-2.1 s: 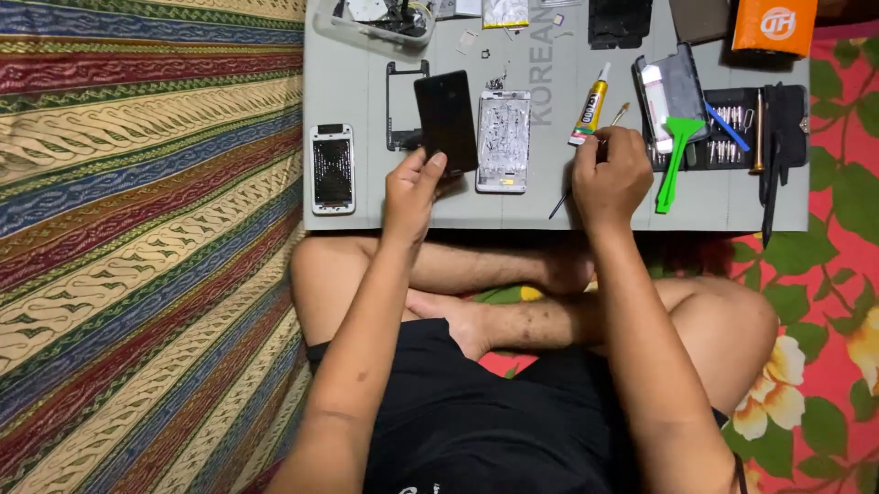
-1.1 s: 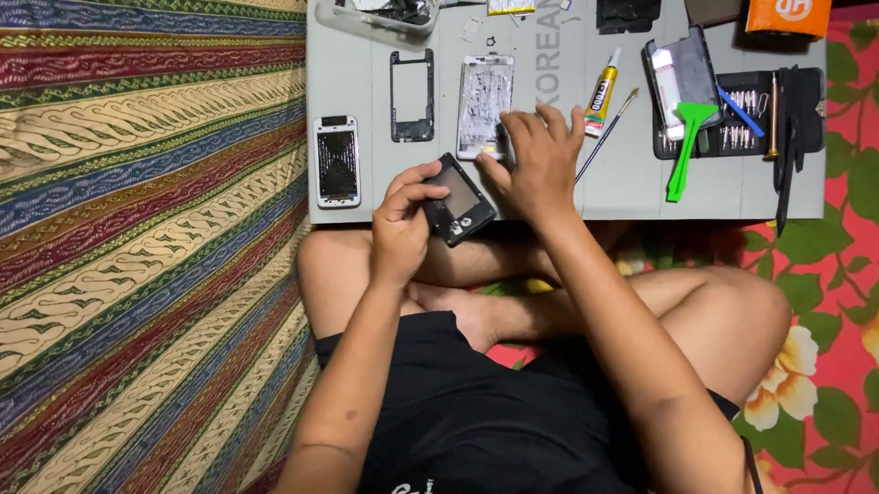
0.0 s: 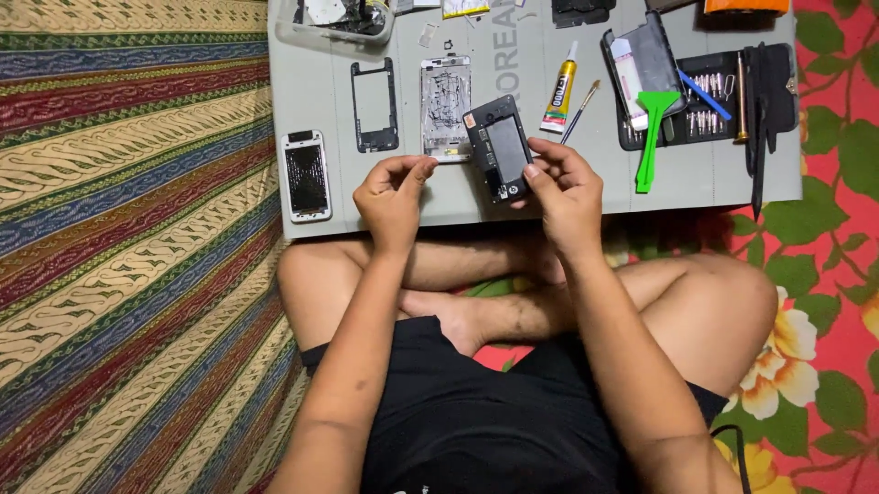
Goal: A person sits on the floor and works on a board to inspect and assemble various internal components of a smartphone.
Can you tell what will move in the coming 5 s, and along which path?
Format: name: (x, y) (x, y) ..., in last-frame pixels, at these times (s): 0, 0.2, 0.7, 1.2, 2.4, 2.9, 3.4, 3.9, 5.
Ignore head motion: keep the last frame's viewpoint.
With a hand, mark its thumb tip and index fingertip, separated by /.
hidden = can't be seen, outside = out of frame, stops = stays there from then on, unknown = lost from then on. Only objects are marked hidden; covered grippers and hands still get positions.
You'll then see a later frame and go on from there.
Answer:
thin black paintbrush: (574, 123) (574, 123) (574, 123) (574, 123) (566, 145) stops
left hand: (435, 160)/(421, 161) (417, 155)/(423, 151) (425, 158)/(413, 166) (420, 163)/(422, 158) (440, 181)/(427, 180) (436, 179)/(429, 174) (429, 173)/(428, 164) (424, 166)/(424, 156) (430, 166)/(414, 180)
right hand: (532, 168)/(534, 144) (536, 165)/(538, 143) (533, 162)/(538, 144) (495, 194)/(531, 147) (563, 137)/(577, 129) (562, 142)/(576, 135) stops

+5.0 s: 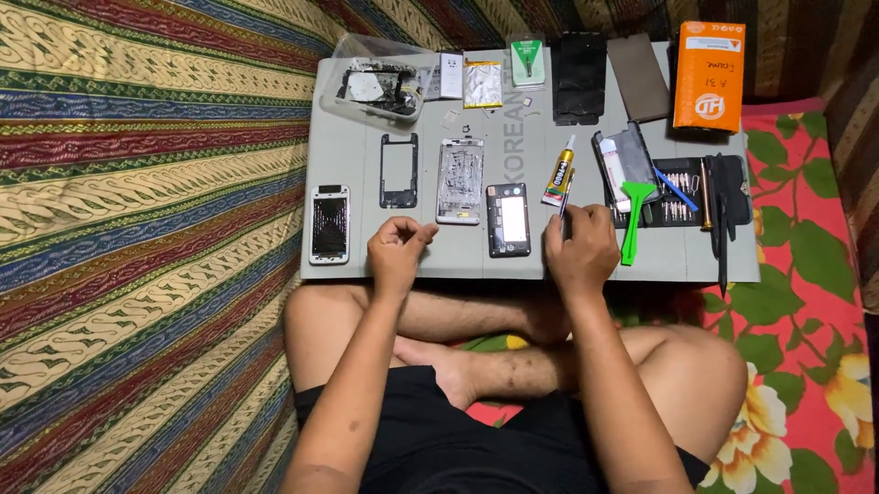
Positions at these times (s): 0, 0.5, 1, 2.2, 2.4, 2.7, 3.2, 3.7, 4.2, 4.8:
left hand: (438, 226)/(422, 237) (414, 218)/(422, 212) (416, 218)/(421, 208) (431, 225)/(426, 223) (412, 216)/(423, 212) (429, 226)/(424, 237) (426, 227)/(424, 226) (427, 233)/(426, 213) (425, 235)/(428, 213) (444, 237)/(427, 214)

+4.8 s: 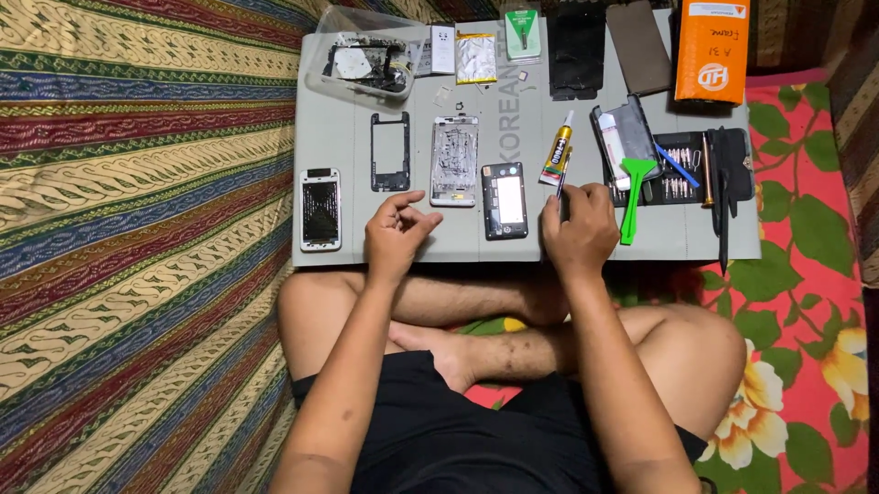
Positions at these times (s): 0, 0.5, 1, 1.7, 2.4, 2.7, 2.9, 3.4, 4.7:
white and silver phone chassis: (455, 161) (455, 161) (445, 163) (325, 129) (313, 119) (304, 129) stops
left hand: (438, 219)/(421, 196) (483, 211)/(420, 160) (458, 209)/(414, 169) (345, 162)/(302, 142) (338, 156)/(290, 130) (378, 161)/(359, 141) (422, 183)/(400, 160) (430, 196)/(426, 184) (448, 211)/(428, 184)
right hand: (552, 197)/(564, 192) (550, 199)/(562, 192) (548, 199)/(560, 193) (550, 200)/(561, 194) (550, 199)/(562, 195) (551, 200)/(561, 195) (550, 200)/(561, 194) (564, 182)/(569, 177) (555, 176)/(560, 176)

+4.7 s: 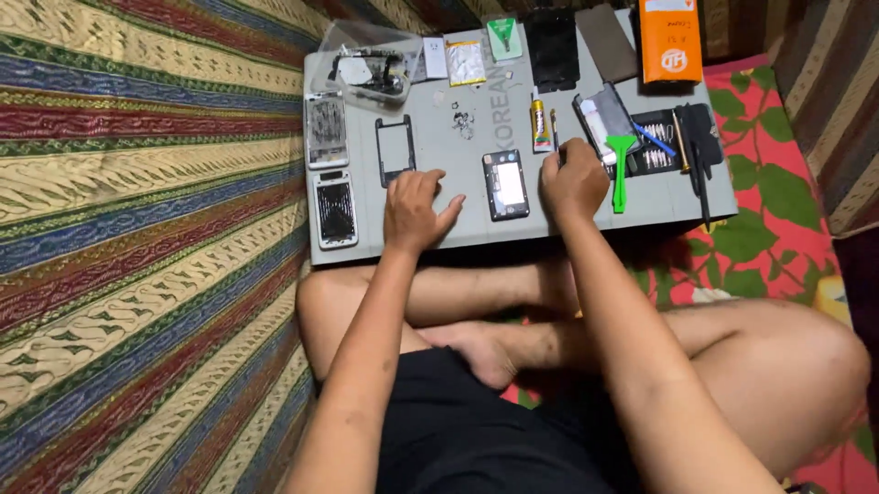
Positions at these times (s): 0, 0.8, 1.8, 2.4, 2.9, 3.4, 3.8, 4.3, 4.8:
thin black paintbrush: (559, 156) (576, 155) stops
black plastic spudger: (700, 187) hidden hidden hidden hidden hidden (537, 212) (651, 119) (611, 141)
left hand: (464, 197)/(442, 174) (461, 219)/(448, 200) (500, 207)/(475, 179) (574, 282)/(571, 280) (563, 254)/(557, 255) (561, 270)/(554, 273) (517, 268)/(517, 254) (517, 183)/(519, 166) (519, 191)/(514, 178)
right hand: (557, 155)/(561, 155) (561, 110)/(583, 114) (566, 188)/(570, 181) (703, 120)/(700, 118) (740, 110)/(732, 113) (712, 113)/(707, 114) (608, 153)/(591, 151) (635, 138)/(637, 137) (594, 156)/(609, 149)

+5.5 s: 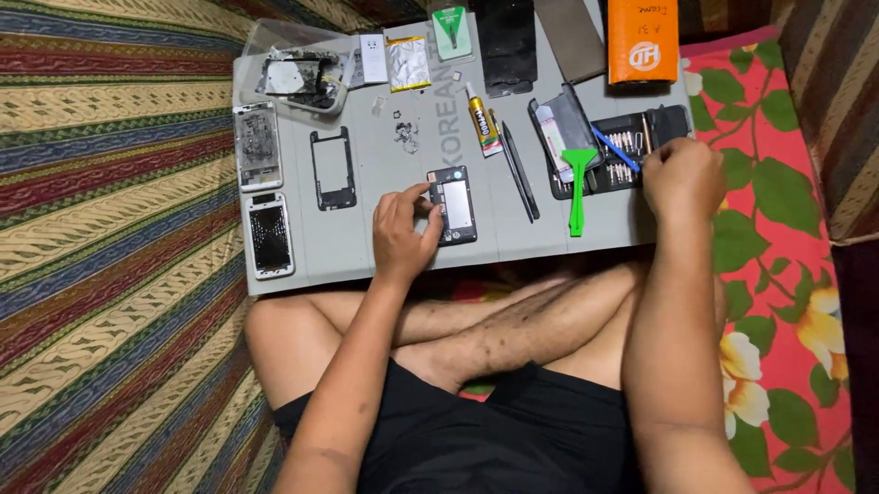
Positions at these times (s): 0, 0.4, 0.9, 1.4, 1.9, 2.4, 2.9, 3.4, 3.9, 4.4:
gold precision screwdriver: (647, 136) (647, 136) (605, 142) (410, 213) (395, 203) (366, 183) (361, 175) (375, 164) (343, 153) (315, 165)
left hand: (435, 210)/(426, 185) (432, 211)/(424, 188) (426, 212)/(420, 191) (427, 207)/(422, 192) (430, 207)/(423, 190) (458, 224)/(443, 184) (461, 226)/(443, 187) (461, 225)/(443, 187) (427, 196)/(421, 198) (443, 189)/(436, 181)
right hand: (659, 162)/(660, 164) (656, 152)/(667, 156) (654, 148)/(672, 152) (540, 158)/(546, 155) (479, 193)/(482, 166) (474, 154)/(472, 155) (465, 153)/(465, 157) (465, 154)/(462, 155) (512, 129)/(505, 143) (512, 141)/(509, 161)

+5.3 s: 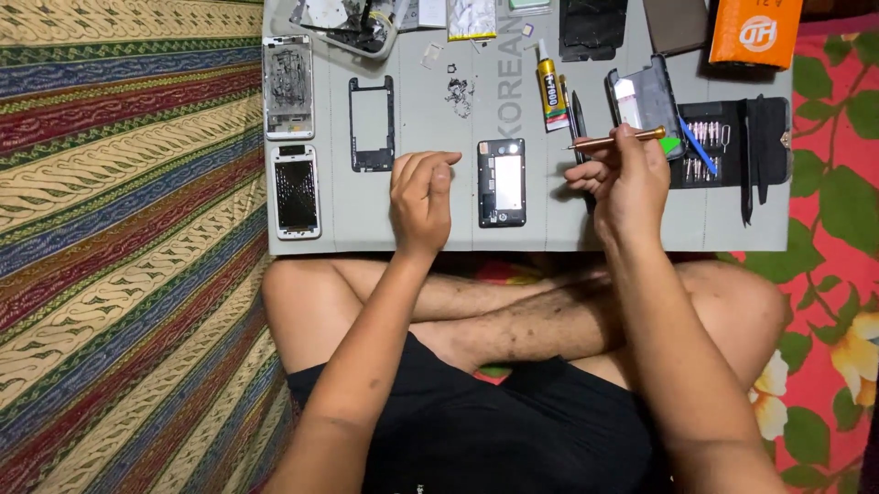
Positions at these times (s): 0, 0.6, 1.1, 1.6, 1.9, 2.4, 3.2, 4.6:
gold precision screwdriver: (615, 140) (600, 143) (650, 145) (718, 137) (713, 138) (712, 139) (700, 142) (741, 133)
left hand: (439, 164)/(462, 160) (448, 167)/(463, 165) (448, 166)/(463, 165) (450, 167)/(463, 171) (451, 169)/(464, 172) (456, 172)/(460, 169) stops
right hand: (634, 130)/(625, 135) (590, 141)/(600, 132) (646, 129)/(640, 131) (719, 121)/(709, 123) (714, 122)/(705, 125) (714, 124)/(699, 128) (702, 127)/(689, 131) (745, 123)/(726, 120)

